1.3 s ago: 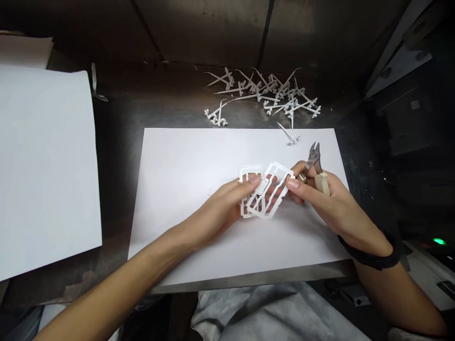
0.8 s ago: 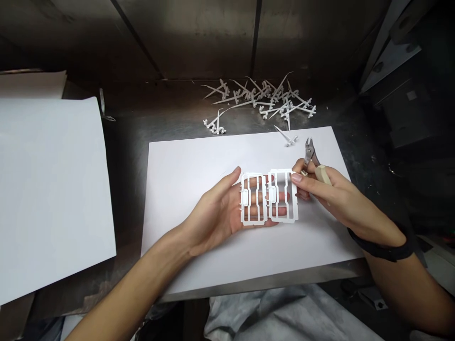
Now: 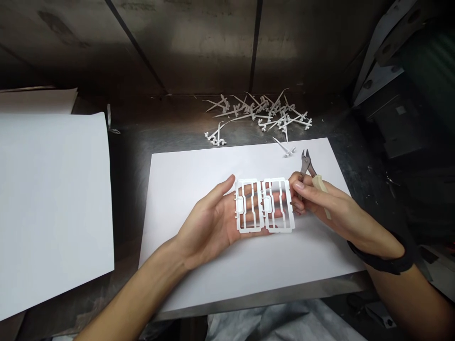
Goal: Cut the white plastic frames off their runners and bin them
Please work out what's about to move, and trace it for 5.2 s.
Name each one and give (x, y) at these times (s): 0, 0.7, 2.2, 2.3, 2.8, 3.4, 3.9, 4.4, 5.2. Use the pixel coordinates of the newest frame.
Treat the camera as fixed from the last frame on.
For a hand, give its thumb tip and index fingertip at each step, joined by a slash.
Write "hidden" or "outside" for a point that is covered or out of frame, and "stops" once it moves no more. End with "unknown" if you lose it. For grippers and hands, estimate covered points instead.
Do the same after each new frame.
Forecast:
side cutters with cream handles: (308, 170) (304, 170) (322, 166) (323, 165) (312, 166) (305, 169) (310, 161) (323, 160) (308, 171)
white plastic frame: (249, 206) (246, 202) (233, 195) (237, 199) (253, 197) (257, 201) (255, 197) (240, 206) (249, 211)
white plastic frame: (278, 205) (274, 200) (294, 196) (296, 194) (287, 188) (287, 203) (286, 201) (289, 193) (279, 196)
left hand: (239, 179)/(271, 186) (235, 176)/(269, 184) (230, 173)/(258, 182) (239, 176)/(254, 185) (239, 177)/(266, 177) (242, 178)/(270, 181) (242, 179)/(268, 178) (254, 188)/(254, 195) (257, 190)/(272, 188)
right hand: (293, 182)/(300, 200) (290, 182)/(288, 191) (301, 185)/(296, 188) (304, 181)/(299, 190) (289, 185)/(291, 184) (279, 190)/(291, 188) (291, 181)/(292, 184) (294, 183)/(299, 182) (287, 180)/(291, 177)

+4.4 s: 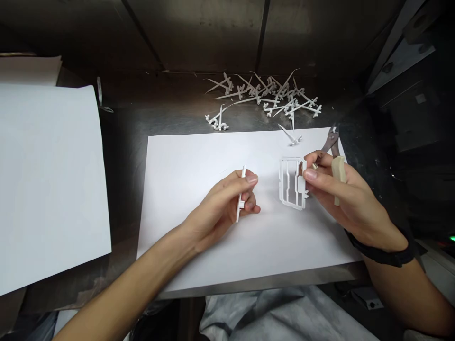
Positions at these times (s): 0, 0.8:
side cutters with cream handles: (333, 148) (314, 160)
white plastic frame: (241, 193) (250, 200)
white plastic frame: (293, 183) (282, 186)
left hand: (257, 175)/(256, 183) (259, 179)/(274, 176)
right hand: (300, 172)/(304, 171) (291, 169)/(295, 166)

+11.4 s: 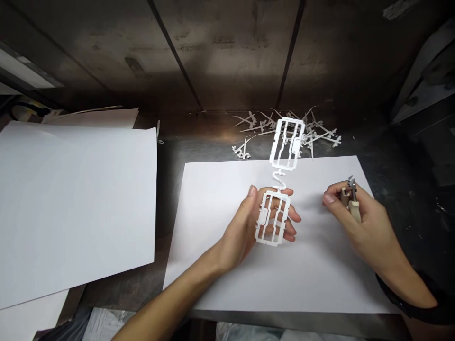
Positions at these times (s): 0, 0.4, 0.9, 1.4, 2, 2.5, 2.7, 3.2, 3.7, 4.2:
side cutters with cream handles: (352, 193) (354, 193) (358, 192) (362, 194) (353, 189) (356, 191) (353, 193) (323, 210) (358, 197) (425, 173)
pair of white plastic frames on a runner: (279, 181) (283, 183) (275, 178) (268, 174) (260, 175) (267, 176) (269, 176) (297, 198) (290, 194) (298, 211)
left hand: (256, 183)/(293, 196) (265, 188)/(299, 198) (271, 208)/(292, 191) (288, 225)/(287, 184) (285, 230)/(286, 185) (290, 232)/(291, 187) (288, 225)/(290, 187) (293, 213)/(298, 211) (293, 211)/(290, 217) (245, 169)/(278, 199)
right hand: (323, 196)/(328, 201) (326, 193)/(328, 201) (326, 195)/(327, 199) (328, 196)/(329, 202) (324, 196)/(325, 200) (325, 197)/(326, 202) (323, 198)/(324, 203) (305, 219)/(308, 226) (332, 204)/(336, 215) (363, 186)/(370, 202)

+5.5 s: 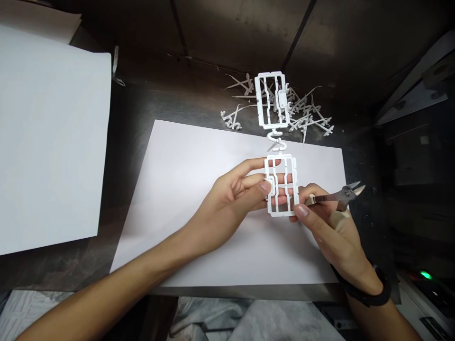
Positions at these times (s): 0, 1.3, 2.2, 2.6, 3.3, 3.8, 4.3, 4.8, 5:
side cutters with cream handles: (341, 199) (325, 211) (348, 201) (347, 200) (334, 207) (298, 206) (298, 208) stops
pair of white plastic frames on a runner: (277, 142) (276, 148) (255, 139) (256, 139) (295, 156) (301, 177) (302, 184) (302, 186) (302, 188)
left hand: (281, 184)/(286, 161) (281, 183)/(281, 170) (239, 160)/(289, 159) (239, 157)/(288, 160) (289, 196)/(275, 187) (284, 200)/(281, 205) (282, 202)/(283, 206) (278, 204)/(281, 209) (280, 204)/(280, 212)
right hand: (296, 206)/(297, 212) (285, 211)/(290, 217) (305, 200)/(301, 201) (305, 200)/(301, 201) (298, 204)/(298, 210) (284, 215)/(287, 226) (283, 216)/(286, 230) (284, 217)/(296, 232) (284, 217)/(295, 235)

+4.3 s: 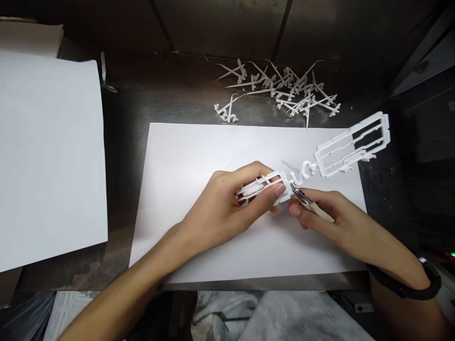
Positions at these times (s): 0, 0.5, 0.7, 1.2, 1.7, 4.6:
side cutters with cream handles: (304, 198) (305, 198) (305, 200) (305, 200) (308, 188) hidden
pair of white plastic frames on a runner: (304, 172) (304, 175) (305, 177) (305, 178) (257, 181) hidden
left hand: (283, 193)/(285, 199) (280, 196)/(284, 201) (282, 196)/(283, 204) (287, 194)/(283, 204) (277, 182)/(274, 185) (314, 255)/(313, 201)
right hand: (288, 208)/(293, 222) (289, 208)/(304, 223) (290, 209)/(302, 226) (289, 207)/(300, 223) (290, 191)/(313, 209) unknown

